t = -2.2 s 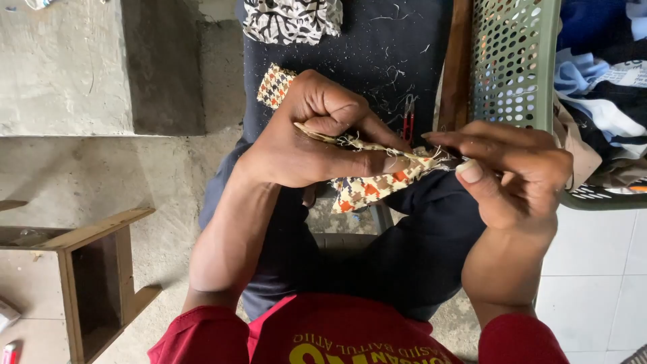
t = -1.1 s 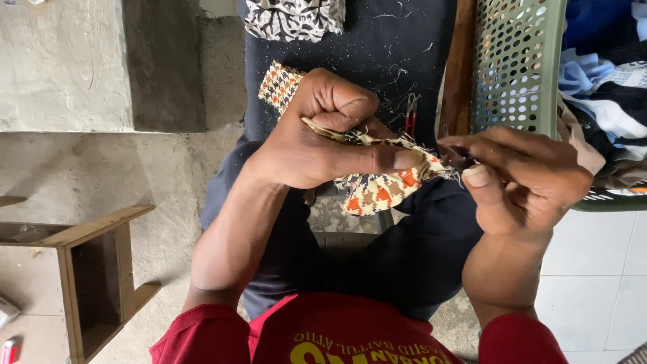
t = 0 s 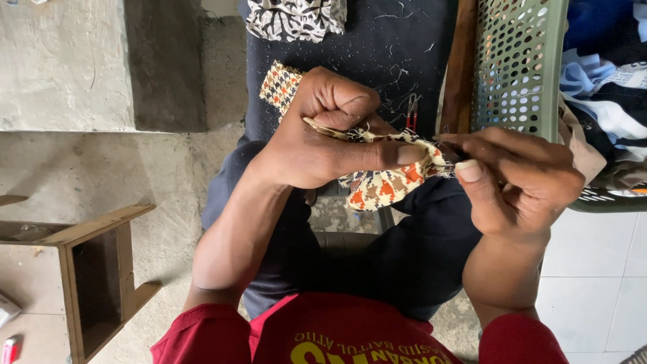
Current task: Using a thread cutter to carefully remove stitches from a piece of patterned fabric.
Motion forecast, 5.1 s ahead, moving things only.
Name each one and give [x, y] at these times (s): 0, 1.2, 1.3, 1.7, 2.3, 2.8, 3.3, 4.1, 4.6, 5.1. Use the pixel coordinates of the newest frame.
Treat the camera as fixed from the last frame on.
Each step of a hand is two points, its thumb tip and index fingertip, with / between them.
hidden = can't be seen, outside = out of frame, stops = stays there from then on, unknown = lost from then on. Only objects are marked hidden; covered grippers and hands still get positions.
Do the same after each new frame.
cream, orange and black houndstooth fabric: [384, 182] [374, 188] [374, 188] [377, 193] [377, 195] [381, 184] [400, 157] [378, 179] [375, 149] [379, 180]
black metal thread cutter: [455, 157] [445, 154] [442, 154] [429, 161] [428, 160] [462, 164] [523, 133] [473, 139] [470, 152] [488, 137]
left hand: [405, 152]/[319, 121] [413, 161]/[324, 128] [414, 164]/[325, 130] [417, 176]/[337, 130] [418, 174]/[337, 130] [418, 157]/[363, 127] [403, 147]/[405, 138] [413, 153]/[402, 165] [416, 175]/[395, 188] [421, 162]/[419, 158]
right hand: [461, 167]/[462, 161] [444, 161]/[447, 141] [441, 164]/[445, 142] [432, 165]/[425, 157] [432, 163]/[424, 148] [418, 164]/[433, 151] [476, 129]/[511, 160] [417, 169]/[426, 120] [417, 143]/[417, 138] [447, 141]/[432, 140]

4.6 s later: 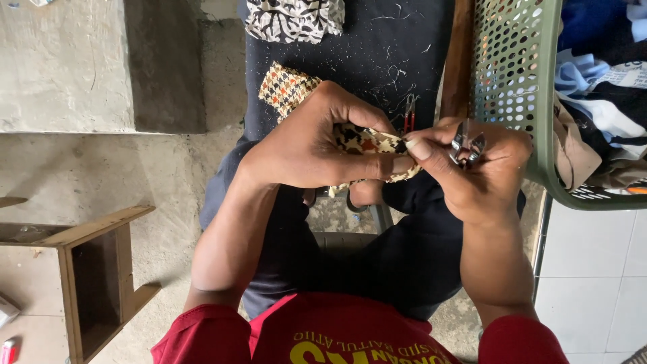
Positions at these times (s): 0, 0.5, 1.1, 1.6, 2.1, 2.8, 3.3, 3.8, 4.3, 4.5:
cream, orange and black houndstooth fabric: [372, 146] [376, 176] [366, 126] [364, 130] [365, 130] [365, 145] stops
black metal thread cutter: [466, 149] [483, 134] [446, 146] [440, 144] [443, 143] [433, 158] stops
left hand: [412, 170]/[392, 183] [416, 157]/[415, 154] [411, 137]/[410, 131] [412, 147]/[414, 135] [412, 146]/[412, 135] [413, 165]/[421, 151] [408, 165]/[419, 151] [409, 167]/[420, 156] [411, 170]/[422, 156] [412, 170]/[425, 156]
right hand: [414, 140]/[413, 136] [443, 138]/[428, 137] [446, 151]/[452, 127] [446, 147]/[447, 135] [452, 146]/[446, 139] [441, 161]/[441, 173] [441, 156]/[451, 178] [440, 160]/[443, 168] [441, 162]/[441, 155] [439, 165]/[434, 152]

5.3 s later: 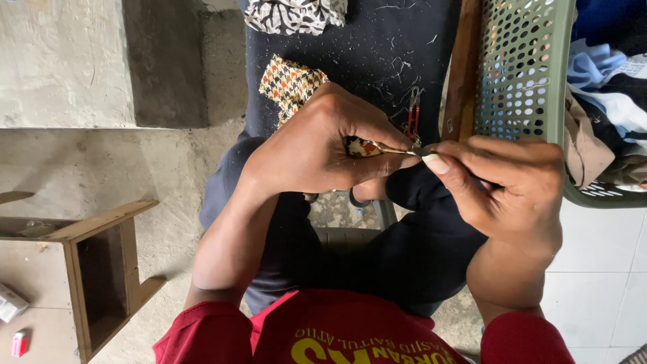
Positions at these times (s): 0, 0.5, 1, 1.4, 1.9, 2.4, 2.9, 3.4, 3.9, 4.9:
cream, orange and black houndstooth fabric: [364, 149] [369, 148] [377, 138] [389, 127] [409, 130] [426, 160] [393, 134] [388, 164] [387, 176] [422, 152]
black metal thread cutter: [427, 153] [472, 139] [467, 149] [499, 136] [517, 149] [531, 137] [491, 136] [470, 149] [483, 116] [465, 128]
left hand: [412, 165]/[418, 156] [413, 166]/[425, 157] [379, 84]/[370, 91] [316, 57]/outside [419, 124]/[369, 70] [430, 155]/[402, 165] [432, 149]/[373, 168] [423, 173]/[394, 181] [427, 165]/[369, 175] [409, 140]/[409, 134]
right hand: [432, 159]/[434, 149] [430, 168]/[437, 126] [422, 174]/[433, 163] [455, 146]/[474, 157] [473, 151]/[489, 167] [487, 140]/[503, 160] [435, 167]/[455, 105] [418, 151]/[429, 161] [473, 138]/[469, 126] [475, 141]/[470, 126]

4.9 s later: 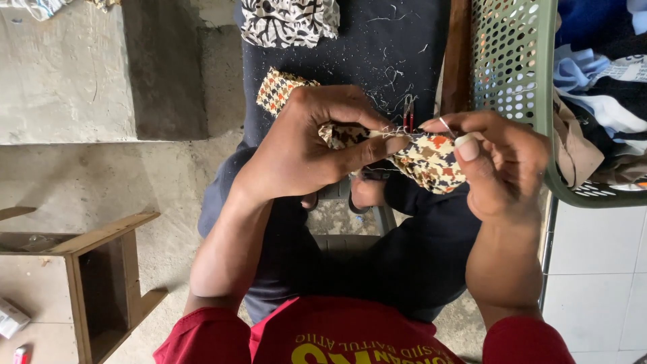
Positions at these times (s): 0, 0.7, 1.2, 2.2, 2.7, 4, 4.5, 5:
cream, orange and black houndstooth fabric: [409, 157] [402, 151] [388, 167] [363, 162] stops
black metal thread cutter: [453, 132] [467, 139] [451, 148] [431, 170] [429, 170] [440, 169] [431, 168] [433, 167]
left hand: [396, 145]/[397, 140] [400, 156]/[365, 169] [405, 158]/[391, 168] [397, 185]/[411, 170] [400, 185]/[411, 171] stops
right hand: [463, 145]/[458, 130] [468, 151]/[467, 129] [447, 159]/[452, 135] [439, 181]/[428, 158] [439, 175]/[428, 160] [447, 178]/[430, 151] [438, 173]/[424, 159] [439, 178]/[425, 152]

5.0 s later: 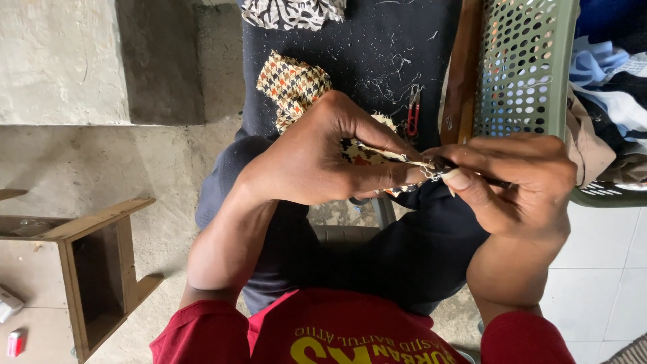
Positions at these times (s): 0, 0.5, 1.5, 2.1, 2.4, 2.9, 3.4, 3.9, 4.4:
cream, orange and black houndstooth fabric: [372, 158] [373, 158] [373, 160] [379, 161] [386, 182] [408, 148] [407, 160] [410, 164] [403, 169]
black metal thread cutter: [448, 166] [449, 168] [421, 161] [462, 161] [462, 165] [487, 144] [505, 148] [495, 152] [492, 156]
left hand: [419, 182]/[432, 167] [419, 183]/[430, 173] [418, 177]/[420, 183] [421, 188]/[436, 178] [411, 174]/[425, 165] [389, 111]/[387, 112] [428, 157]/[417, 146] [422, 152]/[421, 144] [420, 165]/[409, 159]
right hand: [454, 177]/[439, 149] [451, 179]/[450, 152] [426, 165]/[426, 154] [437, 209]/[430, 122] [424, 190]/[430, 171] [442, 151]/[455, 138] [458, 150]/[475, 140] [448, 151]/[462, 141] [445, 155]/[457, 148]

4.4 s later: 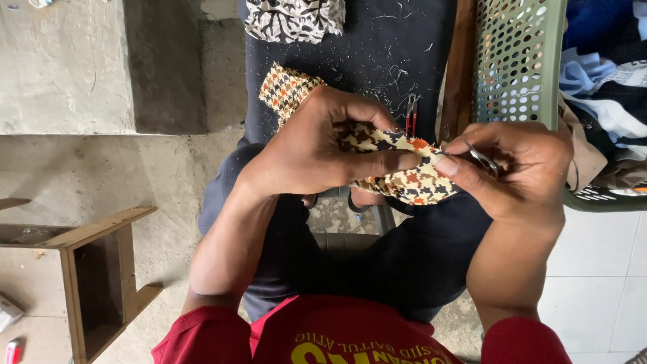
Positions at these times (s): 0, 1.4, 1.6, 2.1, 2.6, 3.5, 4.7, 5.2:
cream, orange and black houndstooth fabric: [399, 172] [399, 176] [399, 176] [397, 175] [394, 151] stops
black metal thread cutter: [483, 160] [446, 160] [444, 158] stops
left hand: [414, 167]/[404, 161] [416, 169]/[413, 168] [418, 168]/[409, 170] [419, 170]/[406, 171] [418, 171]/[411, 171] [421, 174]/[420, 171] [419, 173]/[419, 173] [416, 173]/[421, 168]
right hand: [439, 159]/[450, 152] [455, 160]/[441, 157] [457, 160]/[445, 161] [451, 160]/[437, 148] [449, 161]/[437, 148] [448, 162]/[444, 171] [447, 165]/[455, 178] [447, 168]/[439, 155]

